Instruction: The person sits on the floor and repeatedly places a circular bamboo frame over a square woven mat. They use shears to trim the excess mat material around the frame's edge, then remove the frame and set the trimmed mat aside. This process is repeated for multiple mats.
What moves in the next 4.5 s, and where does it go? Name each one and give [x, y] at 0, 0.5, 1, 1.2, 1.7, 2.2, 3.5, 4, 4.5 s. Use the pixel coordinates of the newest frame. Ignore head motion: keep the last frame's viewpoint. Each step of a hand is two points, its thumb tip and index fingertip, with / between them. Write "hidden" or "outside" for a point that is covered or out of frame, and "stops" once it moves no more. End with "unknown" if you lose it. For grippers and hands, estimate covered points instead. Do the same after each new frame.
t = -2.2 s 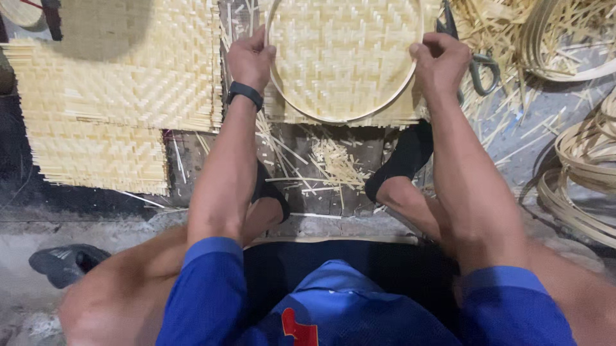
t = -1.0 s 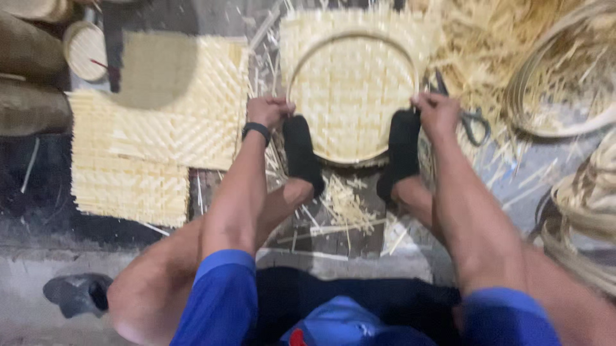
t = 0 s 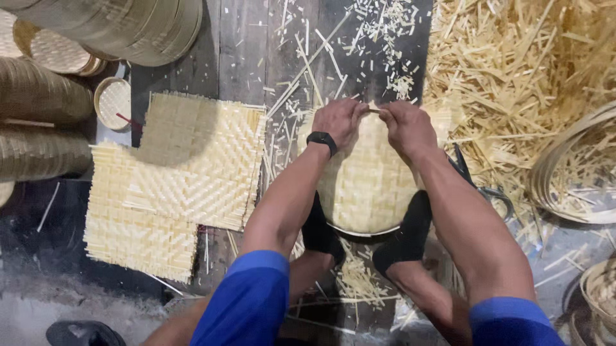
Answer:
thin bamboo hoop: [370, 171] [365, 163] [365, 163] [378, 170] [376, 172] [360, 167] [379, 159] [386, 171] [381, 177]
woven bamboo mat: [370, 168] [366, 162] [366, 163] [376, 171] [367, 174] [361, 166] [379, 160] [386, 173] [381, 179]
round wooden mold: hidden hidden hidden hidden hidden hidden [379, 159] [386, 171] [381, 177]
left hand: [364, 106]/[356, 113] [362, 96]/[347, 106] [358, 95]/[344, 91] [315, 103]/[304, 94] [313, 125]/[312, 146] [271, 128]/[257, 121] [319, 140]/[314, 139] [365, 179]/[341, 139] [389, 179]/[360, 144]
right hand: [381, 114]/[381, 109] [415, 107]/[413, 118] [390, 86]/[393, 83] [339, 100]/[347, 114] [324, 120]/[361, 132] [520, 198]/[549, 190] [451, 153]/[451, 144] [398, 173]/[408, 139] [478, 195]/[507, 184]

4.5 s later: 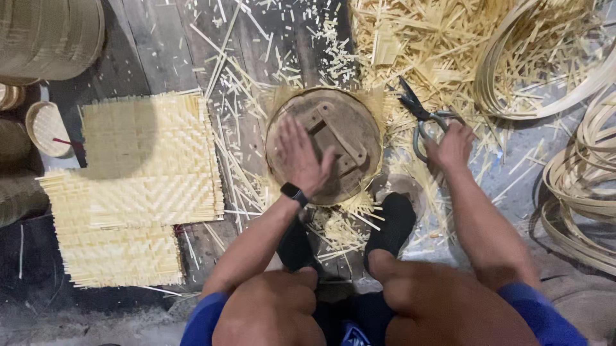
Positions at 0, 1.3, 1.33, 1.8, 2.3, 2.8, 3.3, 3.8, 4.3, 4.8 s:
thin bamboo hoop: [324, 146] [309, 135] [310, 134] [315, 139] [318, 138] [315, 138] [318, 139] [316, 138] [315, 144] [315, 144]
woven bamboo mat: [324, 148] [309, 137] [310, 136] [315, 141] [318, 140] [315, 139] [318, 140] [316, 139] [314, 143] [314, 144]
round wooden mold: [324, 146] [309, 135] [310, 134] [315, 139] [318, 138] [315, 138] [318, 139] [316, 138] [315, 144] [315, 144]
large metal shears: [426, 117] [412, 140] [409, 140] [384, 128] [388, 131] [393, 139] [398, 134] [401, 122] [396, 119] [383, 120]
left hand: [333, 145]/[294, 118] [335, 169]/[333, 124] [335, 171]/[334, 125] [336, 177]/[339, 131] [336, 180]/[342, 135] [337, 175]/[340, 134] [336, 180]/[341, 136] [323, 186]/[342, 147] [346, 170]/[311, 136] [346, 184]/[329, 143]
right hand: [430, 135]/[454, 117] [399, 148]/[417, 146] [397, 147]/[414, 142] [382, 135]/[402, 129] [386, 146]/[395, 145] [394, 149]/[407, 153] [399, 147]/[413, 134] [395, 128]/[413, 123] [398, 132]/[414, 120] [381, 128]/[399, 117]

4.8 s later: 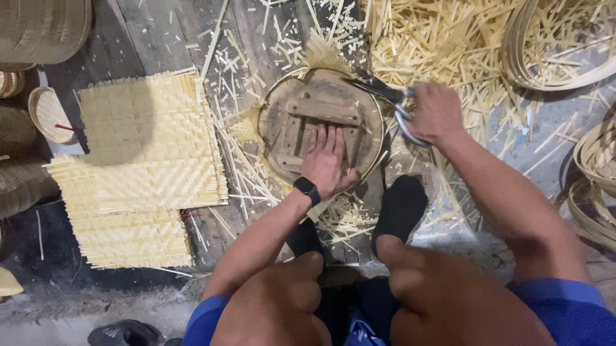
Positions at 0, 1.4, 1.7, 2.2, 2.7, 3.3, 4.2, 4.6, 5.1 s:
large metal shears: [398, 100] [381, 93] [396, 95] [400, 97] [384, 96] [378, 96] [391, 101] [398, 101] [382, 94]
left hand: [355, 172]/[337, 128] [358, 141]/[310, 107] [351, 152]/[318, 105] [346, 169]/[334, 114] [331, 182]/[347, 130] [352, 157]/[320, 118] [350, 169]/[327, 124] [338, 179]/[332, 131] [333, 184]/[340, 138]
right hand: [395, 109]/[417, 95] [387, 104]/[408, 86] [403, 105]/[418, 101] [398, 102]/[416, 97] [393, 100]/[410, 94] [392, 106]/[412, 112] [395, 111]/[411, 97] [399, 105]/[417, 99] [390, 105]/[408, 89]

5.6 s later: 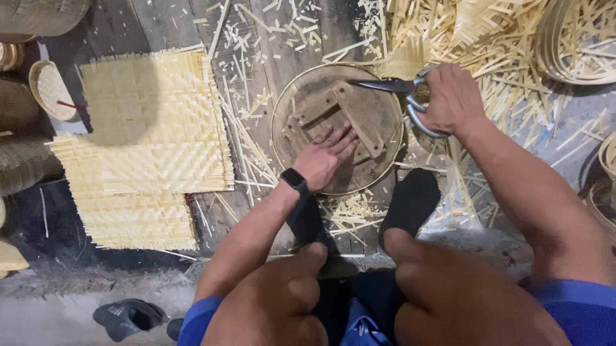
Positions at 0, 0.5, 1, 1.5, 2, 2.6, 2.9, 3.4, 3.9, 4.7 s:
thin bamboo hoop: [337, 129] [337, 129] [338, 129] [336, 130] [333, 130] [327, 130] [329, 133] [330, 136] [329, 128] [343, 113]
round wooden mold: [337, 129] [337, 129] [338, 129] [336, 130] [333, 130] [327, 130] [329, 133] [330, 136] [329, 128] [343, 113]
large metal shears: [406, 89] [416, 101] [405, 78] [403, 73] [478, 151] [445, 67] [449, 79] stops
left hand: [330, 177]/[352, 142] [332, 183]/[354, 142] [334, 181]/[352, 142] [329, 171]/[349, 150] [331, 179]/[350, 148] [324, 80]/[326, 66] [338, 66]/[336, 62] [340, 71]/[332, 59] [284, 97]/[278, 98] [295, 152]/[295, 157]
right hand: [408, 106]/[433, 89] [416, 116]/[442, 101] [415, 93]/[435, 86] [413, 82]/[431, 73] [485, 160]/[487, 158] [443, 101]/[457, 93] [381, 111]/[385, 111] [384, 112]/[391, 115] [386, 109]/[393, 110] [404, 142]/[407, 140]

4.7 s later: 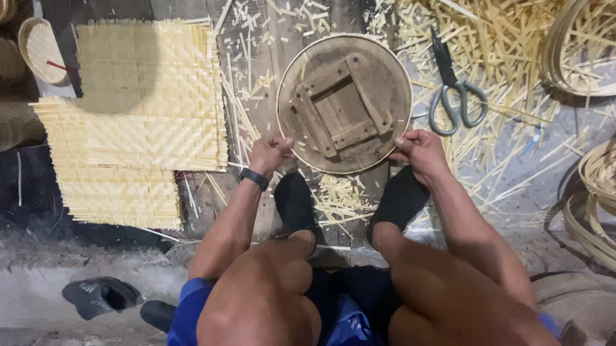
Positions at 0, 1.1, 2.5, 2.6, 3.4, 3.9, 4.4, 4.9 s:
thin bamboo hoop: [345, 104] [318, 73] hidden hidden hidden hidden hidden hidden
round wooden mold: [345, 104] [339, 74] [344, 111] [337, 108] hidden hidden [303, 84] [303, 84]
woven bamboo mat: [152, 95] [152, 95] [126, 114] [129, 115] [329, 89] [312, 86] [339, 83] [357, 95]
left hand: [290, 140]/[289, 146] [316, 143]/[294, 122] [205, 127]/[197, 127] [191, 122]/[191, 127] [271, 118]/[249, 108] [261, 117]/[252, 113] [305, 154]/[303, 148] [315, 168]/[315, 171]
right hand: [398, 140]/[401, 138] [340, 122]/[348, 91] [407, 124]/[395, 107] [390, 133]/[378, 116] [389, 113]/[393, 106] [325, 138]/[320, 105] stops

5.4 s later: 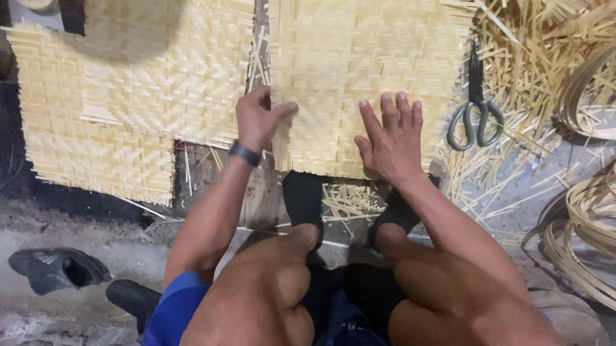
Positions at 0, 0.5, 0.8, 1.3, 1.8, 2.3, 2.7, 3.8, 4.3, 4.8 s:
woven bamboo mat: [364, 82] [366, 80] [360, 77] [347, 108] stops
thin bamboo hoop: hidden hidden outside outside outside [462, 245] [400, 272] [386, 186] [366, 118] [363, 112]
left hand: [295, 107]/[284, 98] [293, 99]/[278, 92] [286, 93]/[256, 68] [233, 94]/[181, 69] [122, 122]/[144, 88] [207, 195]/[250, 205] [224, 218]/[280, 217] [242, 129]/[257, 149] [284, 101]/[281, 79] [283, 99]/[278, 89]
right hand: [360, 139]/[364, 103] [549, 88]/[589, 78] [556, 106]/[611, 95] [565, 154]/[591, 133] [609, 219]/[589, 201] outside/[603, 266] outside/[555, 299] [550, 203]/[520, 217] [447, 127]/[457, 118] [441, 120]/[447, 114]

